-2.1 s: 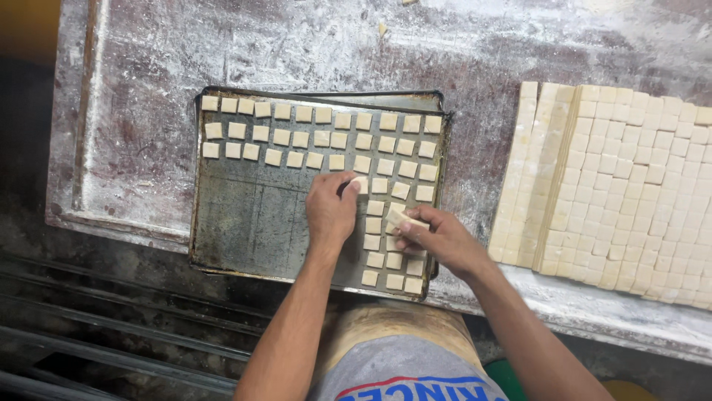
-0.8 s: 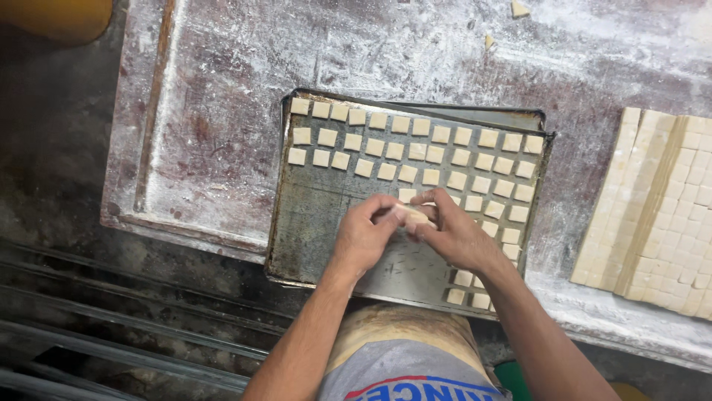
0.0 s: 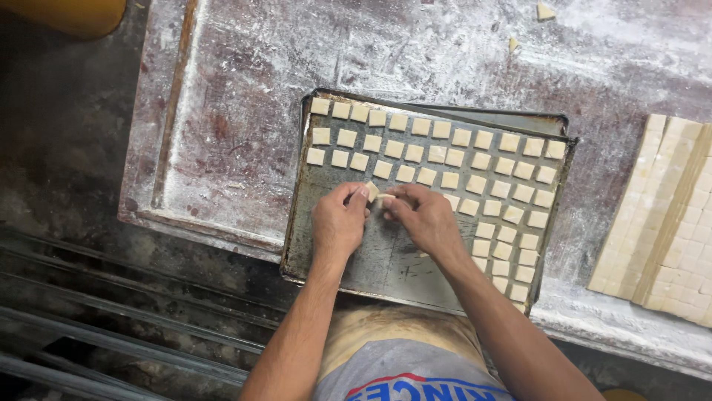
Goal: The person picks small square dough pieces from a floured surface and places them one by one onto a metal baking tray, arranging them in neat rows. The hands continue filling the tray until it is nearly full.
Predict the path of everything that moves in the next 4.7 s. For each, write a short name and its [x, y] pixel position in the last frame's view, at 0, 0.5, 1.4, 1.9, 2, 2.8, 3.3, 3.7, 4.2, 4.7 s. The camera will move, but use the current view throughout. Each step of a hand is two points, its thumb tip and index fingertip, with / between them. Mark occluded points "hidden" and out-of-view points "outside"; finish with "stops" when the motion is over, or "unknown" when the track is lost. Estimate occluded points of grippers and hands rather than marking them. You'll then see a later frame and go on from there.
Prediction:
long strip of dough squares: [643, 159] [643, 159] [643, 159] [643, 159] [643, 159] [633, 150] [600, 147] [615, 208] [609, 211] [591, 207]
left hand: [363, 190]/[367, 189] [368, 191]/[359, 179] [350, 206]/[348, 205] [315, 174]/[311, 167] [316, 177]/[314, 170] [621, 160]/[631, 123] [605, 172]/[595, 157] [599, 230]/[598, 217] [586, 218]/[573, 180] [582, 182]/[577, 174]
right hand: [382, 202]/[385, 195] [388, 200]/[387, 191] [409, 247]/[407, 239] [356, 196]/[357, 183] [353, 197]/[355, 185] [621, 193]/[619, 175] [567, 201]/[551, 198] [590, 194]/[551, 201] [634, 176]/[552, 208] [582, 213]/[562, 220]

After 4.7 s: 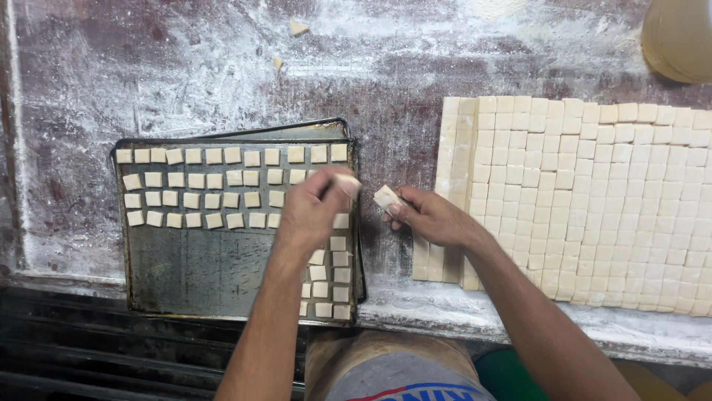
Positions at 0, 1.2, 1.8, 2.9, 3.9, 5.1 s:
long strip of dough squares: [387, 200] [384, 219] [387, 238] [212, 281] [234, 269] [217, 255]
left hand: [347, 182]/[352, 173] [391, 229]/[386, 209] [396, 249]/[391, 225] [271, 275]/[278, 250] [273, 260]/[275, 243] [250, 239]/[252, 237]
right hand: [391, 205]/[387, 214] [402, 227]/[394, 216] [400, 226]/[394, 239] [272, 246]/[273, 245] [288, 257]/[288, 245] [259, 246]/[277, 242]

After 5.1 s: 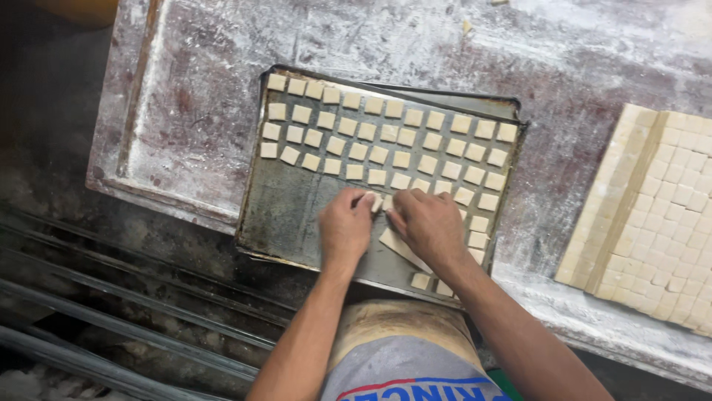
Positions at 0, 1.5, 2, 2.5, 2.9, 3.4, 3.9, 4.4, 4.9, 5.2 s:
long strip of dough squares: [386, 203] [346, 193] [363, 199] [352, 197] [344, 206] [353, 204] [336, 206] [314, 198] [298, 180] hidden
short dough strip: [400, 247] [400, 247] [400, 247] [400, 247] [400, 247] [400, 247] [400, 247] [400, 247] [400, 247] [420, 262]
left hand: [373, 198]/[370, 197] [344, 196]/[343, 198] [357, 199]/[362, 196] [332, 194]/[338, 191] [324, 195]/[326, 185] [327, 203]/[331, 191] [322, 187]/[323, 183] [294, 179]/[291, 175] [277, 169]/[278, 162] [326, 202]/[330, 200]
right hand: [385, 207]/[398, 208] [346, 196]/[354, 189] [360, 203]/[366, 195] [355, 203]/[361, 195] [341, 215]/[336, 200] [353, 211]/[351, 198] [330, 206]/[337, 199] [316, 195]/[320, 190] [300, 165]/[301, 160] [362, 211]/[366, 205]

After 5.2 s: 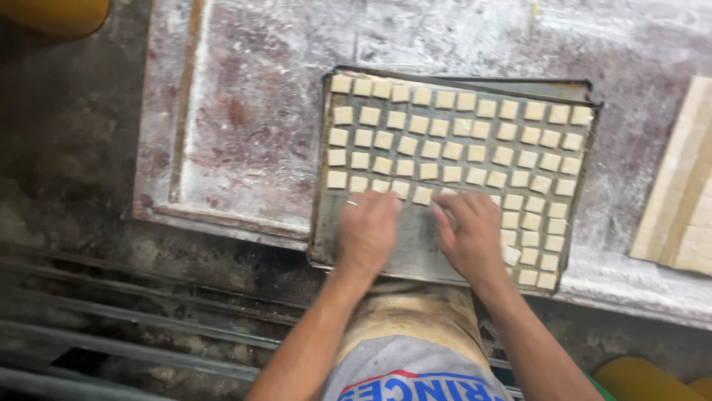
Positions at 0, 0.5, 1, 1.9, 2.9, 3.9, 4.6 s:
short dough strip: [507, 254] [490, 244] [515, 244] [441, 226] hidden hidden hidden
strip of dough squares: [685, 123] [685, 123] [685, 123] [685, 123] [655, 143] [568, 201] [458, 240]
left hand: [395, 203]/[398, 201] [476, 240]/[471, 234] [498, 240]/[480, 220] [416, 217]/[411, 213] [674, 115]/[666, 86] [567, 209]/[569, 183] [397, 225]/[392, 212]
right hand: [433, 209]/[435, 202] [487, 250]/[486, 244] [504, 245]/[488, 235] [435, 230]/[438, 222] [657, 205]/[647, 197] [561, 216]/[532, 200] [447, 242]/[443, 235]

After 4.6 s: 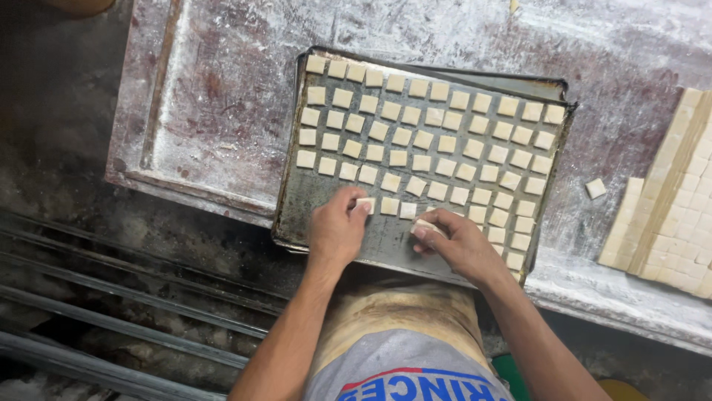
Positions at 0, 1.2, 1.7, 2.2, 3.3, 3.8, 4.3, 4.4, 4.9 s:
strip of dough squares: [426, 228] [346, 216] hidden hidden hidden hidden hidden hidden hidden
strip of dough squares: [622, 221] [622, 221] [622, 221] [622, 221] [602, 229] [627, 239] [612, 247] [578, 244] [457, 253]
small dough square: [596, 188] [596, 188] [596, 188] [596, 188] [438, 242] [453, 241] stops
left hand: [369, 210]/[366, 198] [306, 186]/[301, 181] [296, 205]/[295, 199] [339, 199]/[336, 194] [429, 241]/[421, 234] [558, 239]/[554, 222] [586, 253]/[580, 248] [551, 246]/[546, 252] [443, 260]/[443, 243]
right hand: [416, 230]/[414, 224] [349, 218]/[346, 206] [318, 199]/[315, 184] [381, 204]/[379, 192] [603, 205]/[604, 195] [616, 232]/[614, 225] [602, 256]/[588, 242] [574, 250]/[561, 240] [457, 257]/[443, 246]

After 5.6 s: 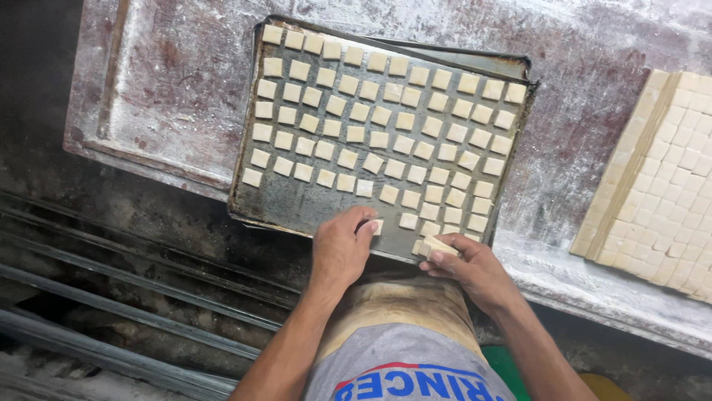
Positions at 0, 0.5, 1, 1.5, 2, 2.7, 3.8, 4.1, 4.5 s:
strip of dough squares: [439, 247] [400, 238] [398, 230] [373, 225] [349, 221] [318, 207] hidden hidden hidden
strip of dough squares: [643, 115] [643, 115] [643, 115] [643, 115] [643, 115] [643, 115] [643, 115] [618, 119] [621, 113]
left hand: [375, 223]/[375, 213] [391, 240]/[387, 223] [351, 214]/[348, 199] [353, 204]/[355, 200] [326, 203]/[328, 195] [300, 201]/[299, 194] [541, 141]/[540, 132] [621, 101]/[636, 74] [609, 115]/[614, 116]
right hand: [430, 252]/[426, 241] [400, 239]/[393, 228] [387, 230]/[390, 217] [366, 214]/[374, 211] [353, 222]/[353, 212] [324, 212]/[329, 204] [536, 206]/[536, 198] [613, 211]/[607, 204] [624, 148]/[634, 129]

